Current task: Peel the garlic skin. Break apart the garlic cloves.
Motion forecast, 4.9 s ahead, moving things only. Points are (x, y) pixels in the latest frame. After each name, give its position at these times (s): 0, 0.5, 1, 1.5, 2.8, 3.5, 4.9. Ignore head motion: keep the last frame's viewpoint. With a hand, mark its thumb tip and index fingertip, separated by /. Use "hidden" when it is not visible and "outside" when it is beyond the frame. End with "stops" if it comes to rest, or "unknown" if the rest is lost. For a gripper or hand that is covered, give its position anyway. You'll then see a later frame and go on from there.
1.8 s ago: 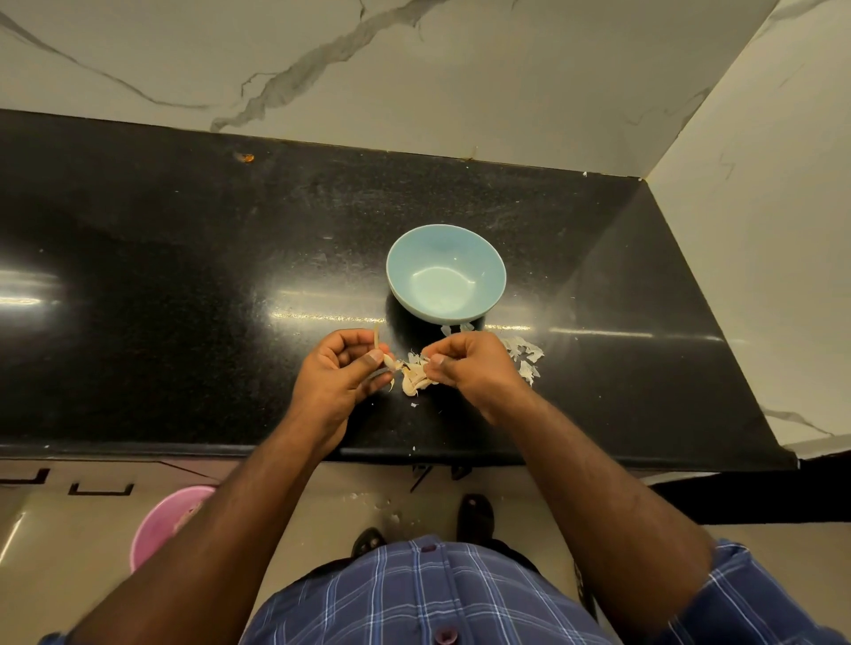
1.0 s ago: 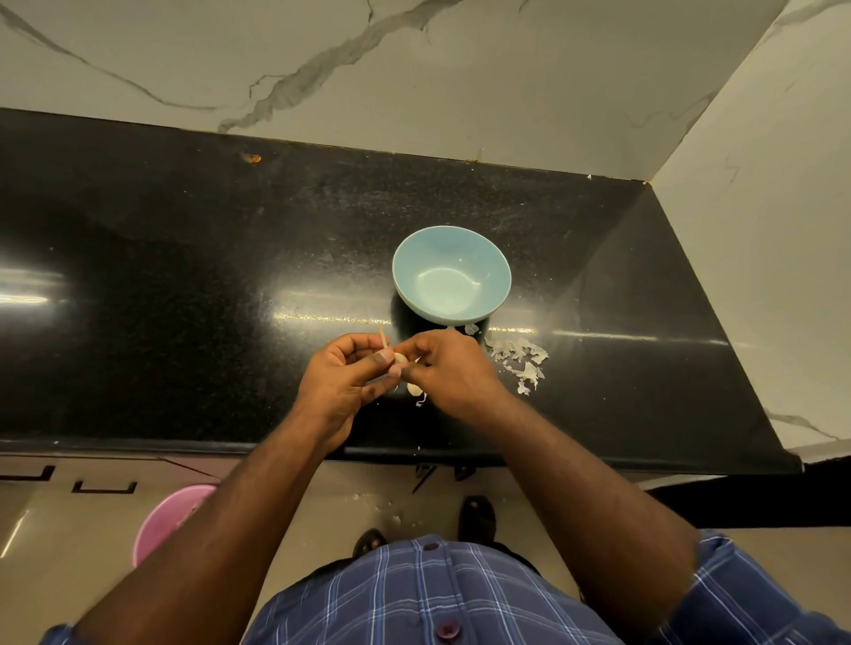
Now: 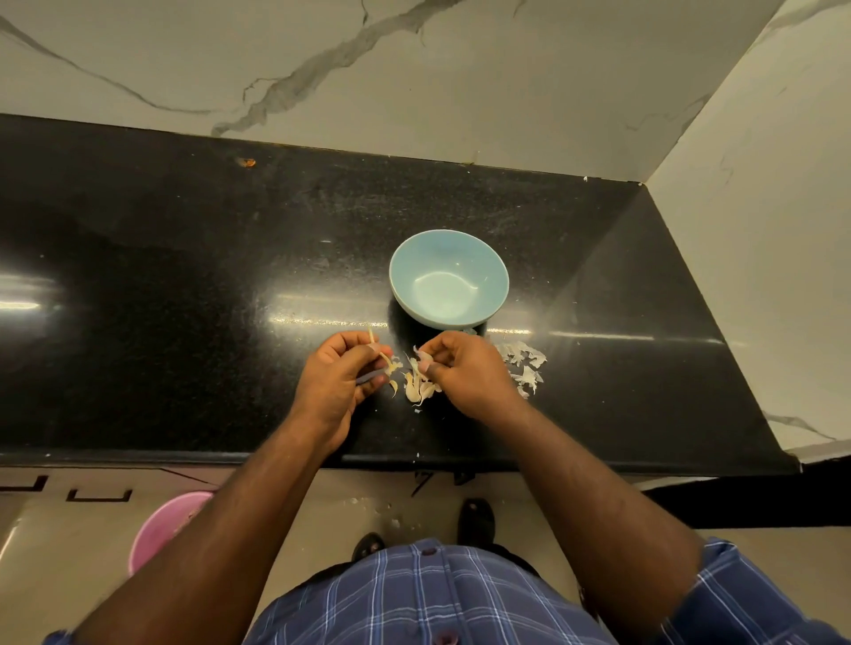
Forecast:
garlic bulb core with dry stalk: (380, 351) (461, 326) (519, 352) (519, 352) (519, 352) (519, 352) hidden
garlic clove: hidden hidden hidden (425, 364) (389, 357) (410, 353) (479, 353)
left hand: (376, 349)/(377, 341) (468, 324)/(473, 301) (478, 322)/(499, 318) (420, 371)/(426, 363) (383, 351)/(389, 352) (404, 348)/(408, 348) (481, 357)/(480, 341)
right hand: (420, 361)/(419, 354) (434, 372)/(430, 369) (448, 374)/(440, 372) (449, 355)/(441, 348) (439, 356)/(432, 348) (424, 360)/(419, 344) (488, 349)/(482, 345)

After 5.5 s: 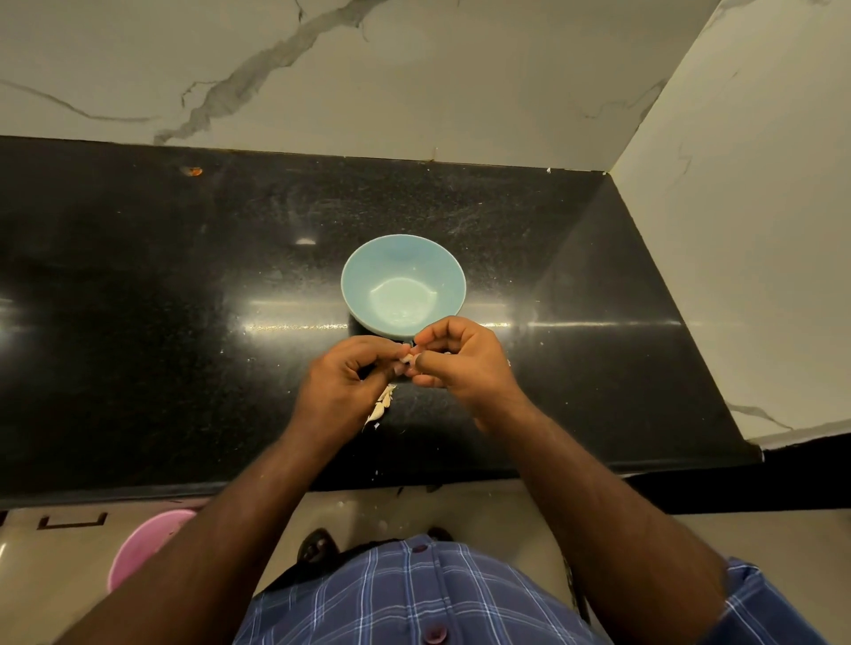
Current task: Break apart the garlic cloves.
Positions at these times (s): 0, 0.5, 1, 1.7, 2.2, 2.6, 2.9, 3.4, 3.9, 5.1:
right hand: (416, 363)/(417, 345) (407, 368)/(419, 350) (415, 357)/(420, 340) (429, 359)/(423, 345) (441, 356)/(434, 343) (409, 363)/(406, 359) (409, 366)/(411, 374) (418, 355)/(416, 345) (413, 361)/(415, 346) (414, 363)/(413, 347)

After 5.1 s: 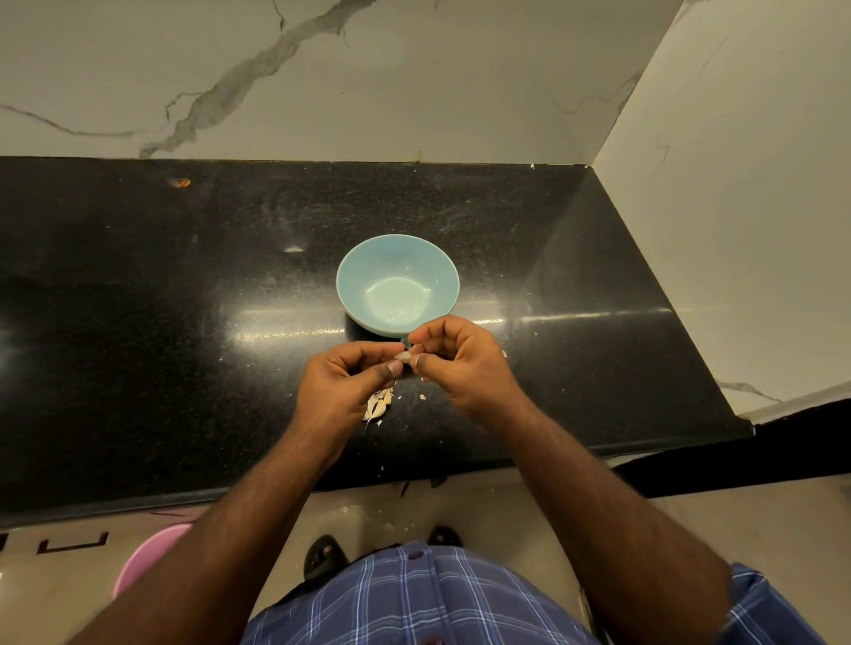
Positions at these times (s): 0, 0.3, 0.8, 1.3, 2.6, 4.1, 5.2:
right hand: (414, 358)/(412, 342) (414, 356)/(414, 344) (430, 360)/(418, 351) (413, 362)/(410, 342) (416, 353)/(413, 334) (427, 341)/(419, 333) (423, 345)/(418, 330)

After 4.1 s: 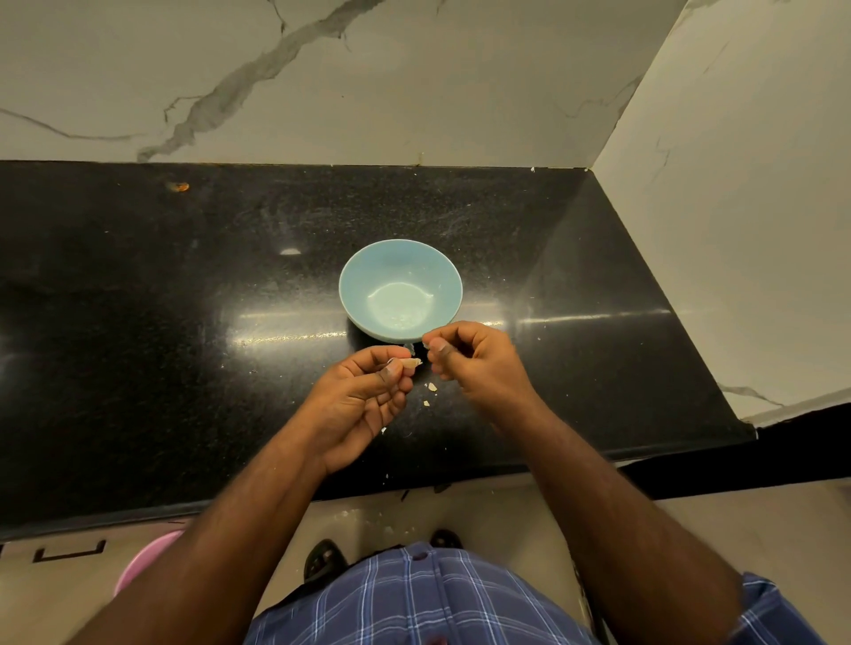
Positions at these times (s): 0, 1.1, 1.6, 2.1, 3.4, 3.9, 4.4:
left hand: (403, 368)/(411, 356) (401, 361)/(405, 352) (402, 366)/(405, 355) (405, 372)/(409, 358) (405, 373)/(412, 363) (413, 375)/(423, 367) (415, 369)/(430, 366)
right hand: (432, 348)/(423, 340) (429, 353)/(423, 337) (424, 358)/(425, 338) (430, 358)/(429, 340) (439, 365)/(430, 345) (454, 359)/(437, 349) (427, 373)/(419, 348)

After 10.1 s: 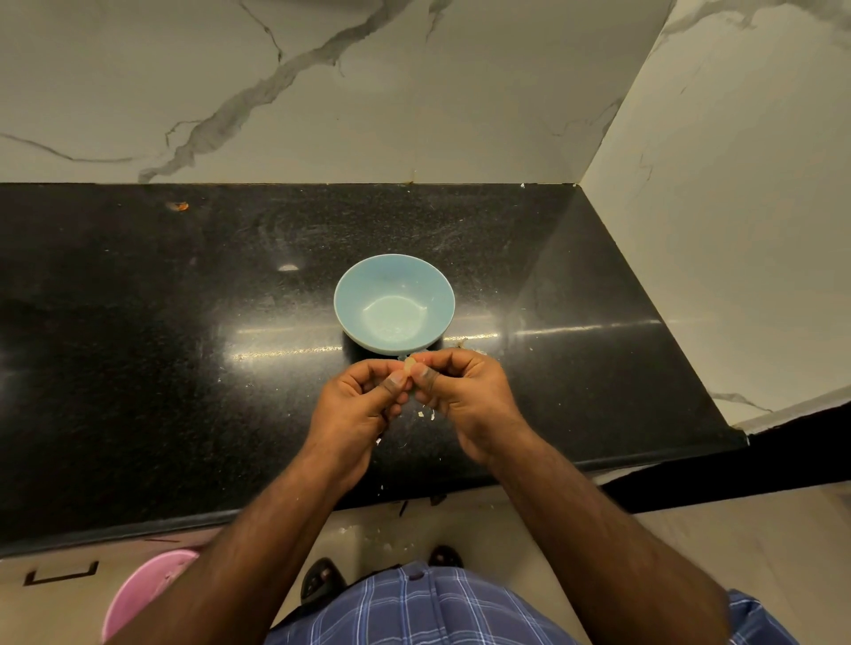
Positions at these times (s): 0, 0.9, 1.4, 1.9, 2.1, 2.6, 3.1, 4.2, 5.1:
right hand: (412, 369)/(411, 361) (416, 369)/(418, 344) (413, 372)/(419, 348) (450, 360)/(442, 347) (427, 369)/(424, 351) (413, 372)/(416, 377) (419, 376)/(411, 380) (407, 371)/(401, 368) (413, 367)/(414, 346)

